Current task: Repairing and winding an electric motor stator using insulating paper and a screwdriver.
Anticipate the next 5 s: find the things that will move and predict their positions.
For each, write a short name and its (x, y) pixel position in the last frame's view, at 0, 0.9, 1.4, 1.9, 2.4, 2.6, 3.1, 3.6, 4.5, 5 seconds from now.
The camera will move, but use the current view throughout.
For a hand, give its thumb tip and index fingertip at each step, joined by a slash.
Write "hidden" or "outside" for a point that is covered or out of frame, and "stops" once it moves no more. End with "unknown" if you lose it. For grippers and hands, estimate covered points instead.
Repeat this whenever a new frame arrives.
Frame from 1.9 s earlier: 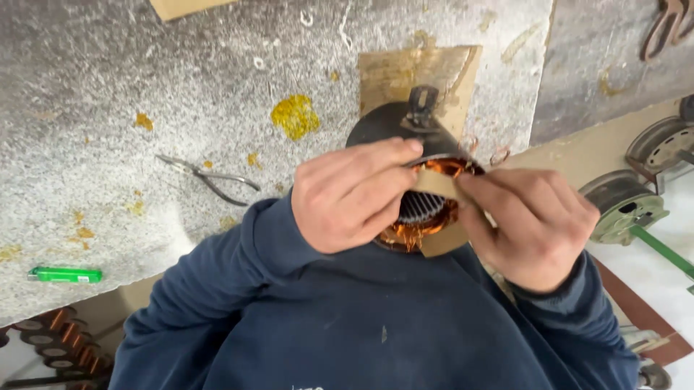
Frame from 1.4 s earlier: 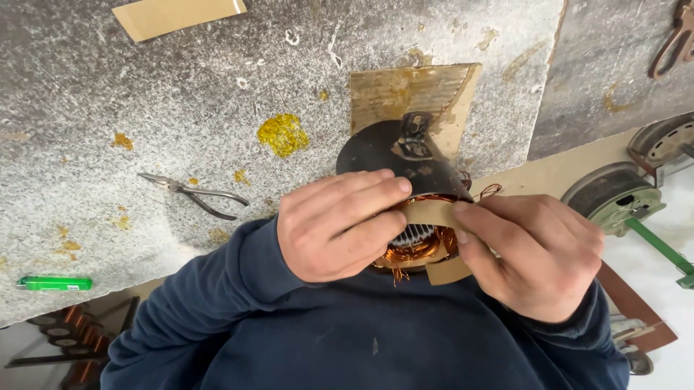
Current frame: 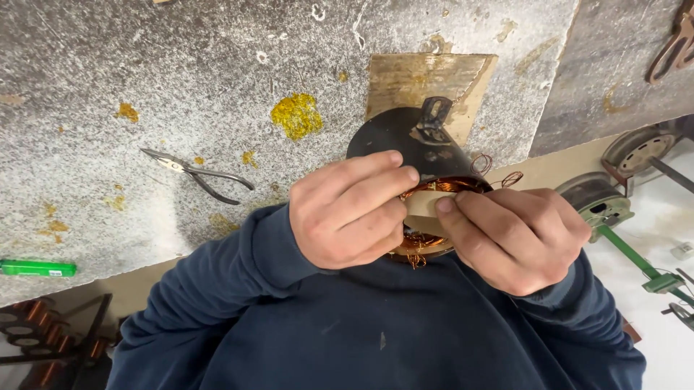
black motor stator with copper windings: (416, 180) (402, 194) (391, 201) (392, 223) (404, 210) (404, 211) (407, 196) (392, 168) (408, 186) (412, 183)
curved brown insulating paper strip: (427, 206) (415, 199) (399, 186) (403, 192) (406, 171) (403, 174) (414, 177) (415, 179) (426, 201) (429, 186)
left hand: (394, 205)/(396, 200) (395, 208)/(391, 217) (374, 201)/(378, 196) (362, 192)/(375, 187) (365, 194)/(368, 187) (367, 208)/(360, 202) (371, 203)/(374, 198) (369, 202)/(373, 192) (379, 221)/(389, 206) (370, 213)/(382, 205)
right hand: (455, 207)/(443, 201) (435, 199)/(424, 196) (426, 180)/(419, 188) (441, 184)/(423, 180) (460, 177)/(450, 175) (468, 180)/(460, 175) (470, 177)/(457, 166) (459, 186)/(455, 181) (465, 208)/(458, 200) (480, 190)/(468, 186)

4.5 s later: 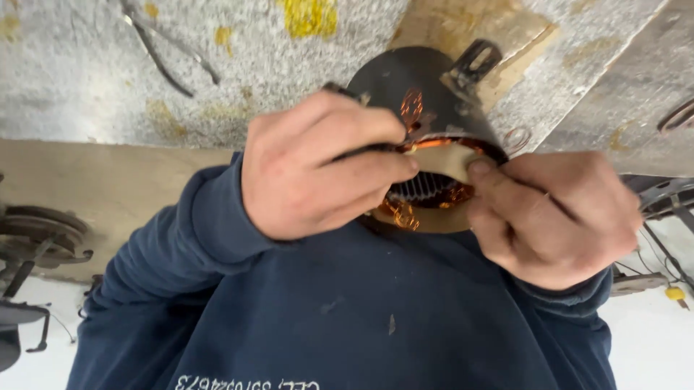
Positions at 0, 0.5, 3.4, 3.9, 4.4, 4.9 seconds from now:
black motor stator with copper windings: (427, 135) (433, 133) (418, 168) (418, 170) (411, 180) (411, 170)
curved brown insulating paper strip: (445, 160) (454, 142) (461, 178) (456, 190) (451, 198) (451, 192)
green-handled screwdriver: hidden hidden (609, 138) (656, 163) (637, 224) (668, 219)
left hand: (381, 171)/(407, 156) (372, 158)/(400, 153) (392, 163)/(400, 167) (396, 173)/(395, 178) (398, 183)/(384, 186) (398, 181)/(384, 181)
right hand: (477, 177)/(479, 167) (499, 161)/(495, 153) outside/(637, 180) outside/(641, 202) outside/(665, 231) outside

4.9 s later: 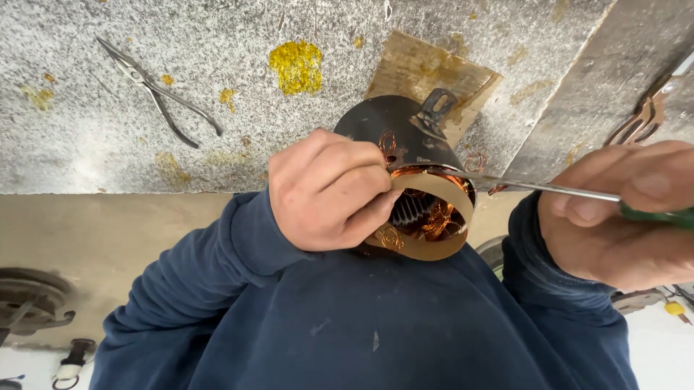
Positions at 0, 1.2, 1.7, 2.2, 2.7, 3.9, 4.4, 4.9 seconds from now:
curved brown insulating paper strip: (439, 186) (438, 186) (443, 191) (448, 186) (429, 176) (424, 182) (427, 171) (438, 171)
green-handled screwdriver: (607, 198) (601, 167) (604, 126) (610, 121) (598, 220) hidden (593, 221) (569, 237)
left hand: (395, 184)/(385, 178) (391, 182)/(378, 177) (386, 182)/(383, 175) (392, 170)/(388, 169) (371, 165)/(381, 165) (367, 160)/(386, 162) (368, 154)/(386, 156) (369, 154)/(383, 157)
right hand: (687, 257)/(644, 199) (686, 196)/(647, 162) outside/(618, 109) (684, 135)/(630, 94) (649, 287)/(602, 249) unknown

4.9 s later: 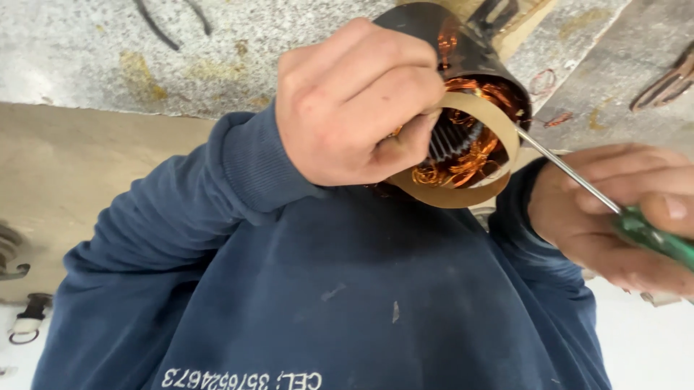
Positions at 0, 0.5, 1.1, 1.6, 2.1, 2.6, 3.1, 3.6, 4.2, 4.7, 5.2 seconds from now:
black motor stator with copper windings: (451, 95) (463, 97) (482, 104) (485, 107) (481, 109) (476, 101) (464, 102) (477, 99) (487, 62) (487, 43) (489, 73)
curved brown insulating paper strip: (490, 114) (495, 107) (511, 112) (514, 120) (517, 123) (531, 96) (529, 100) (517, 90) (496, 67) (511, 61) (503, 66)
green-handled screwdriver: (613, 208) (678, 105) (666, 169) (649, 241) (614, 247) (568, 227) (604, 151) (639, 75) outside stops
left hand: (399, 90)/(426, 89) (403, 91)/(427, 86) (415, 93)/(435, 88) (405, 97)/(434, 88) (429, 95)/(445, 91) (429, 90)/(463, 81) (416, 88)/(445, 81) (422, 89)/(454, 82) (462, 87)/(487, 68) (434, 93)/(465, 79) (460, 79)/(456, 69)
right hand: (660, 284)/(632, 233) outside outside/(646, 164) (632, 347)/(670, 286) (599, 334)/(629, 281) (605, 335)/(614, 270) unknown

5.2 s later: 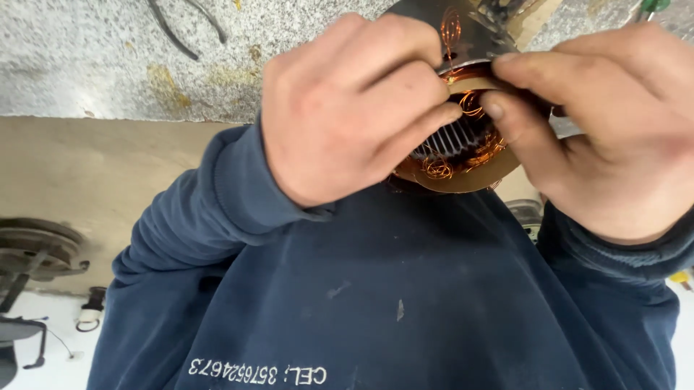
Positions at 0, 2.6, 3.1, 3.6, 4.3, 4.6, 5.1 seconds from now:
black motor stator with copper windings: (458, 92) (462, 132) (439, 120) (458, 130) (433, 121) (433, 145) (474, 180)
curved brown insulating paper strip: (472, 85) (511, 167) (494, 161) (515, 150) (488, 140) (498, 148) (526, 153)
right hand: (519, 103)/(519, 84) (545, 123)/(551, 125) (520, 108)/(531, 123) (525, 166)/(555, 139) (446, 120)/(490, 94) unknown

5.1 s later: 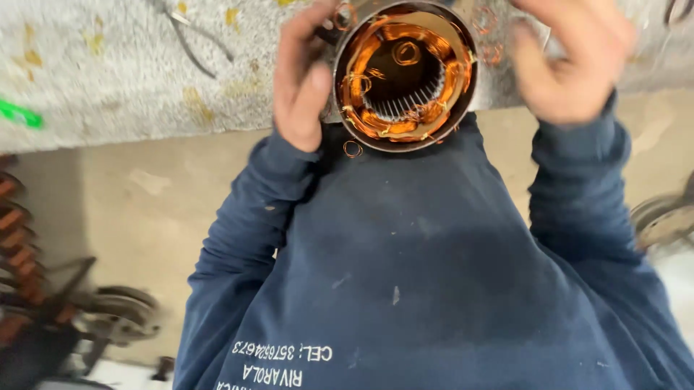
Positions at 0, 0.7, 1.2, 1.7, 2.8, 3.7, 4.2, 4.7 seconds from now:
black motor stator with copper windings: (403, 74) (387, 38) (401, 14) outside outside outside (400, 1) (408, 11)
curved brown insulating paper strip: (434, 24) (414, 3) outside outside (405, 7) (413, 11) (420, 26) (424, 8)
left hand: (307, 83)/(316, 14) (374, 2)/outside (352, 5)/outside outside (362, 11)/outside (374, 7)/outside outside outside
right hand: (546, 45)/(543, 21) (479, 36)/(451, 12) (444, 22)/outside (428, 14)/outside (427, 39)/(430, 12) (425, 15)/outside (433, 37)/(435, 19) (418, 47)/(429, 39)

